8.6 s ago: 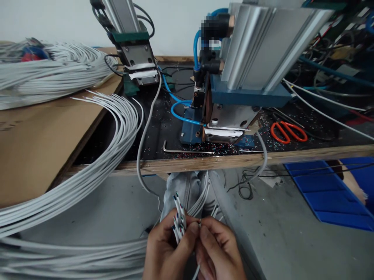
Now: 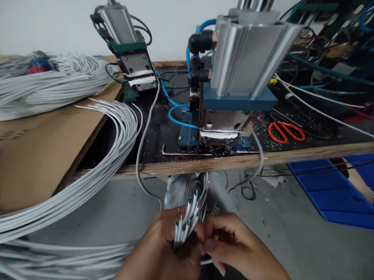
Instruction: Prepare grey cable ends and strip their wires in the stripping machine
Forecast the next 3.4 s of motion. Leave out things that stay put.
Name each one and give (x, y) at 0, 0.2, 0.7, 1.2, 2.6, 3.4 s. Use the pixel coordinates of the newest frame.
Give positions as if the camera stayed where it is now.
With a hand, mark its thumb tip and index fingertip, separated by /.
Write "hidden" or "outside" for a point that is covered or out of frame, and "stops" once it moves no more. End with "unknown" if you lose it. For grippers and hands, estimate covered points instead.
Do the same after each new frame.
bundle of grey cables: (187, 222) (190, 223) (192, 223) (197, 223) (186, 221) (189, 218)
single grey cable: (205, 250) (204, 247) (202, 244) (204, 242) (201, 230) (202, 228)
left hand: (193, 241)/(202, 249) (194, 239)/(205, 248) (193, 238)/(200, 248) (201, 239)/(209, 246) (199, 224)/(198, 241) (202, 222)/(200, 235)
right hand: (199, 243)/(203, 253) (201, 243)/(204, 250) (206, 239)/(204, 238) (206, 238)/(204, 236) (208, 228)/(195, 226) (210, 226)/(199, 222)

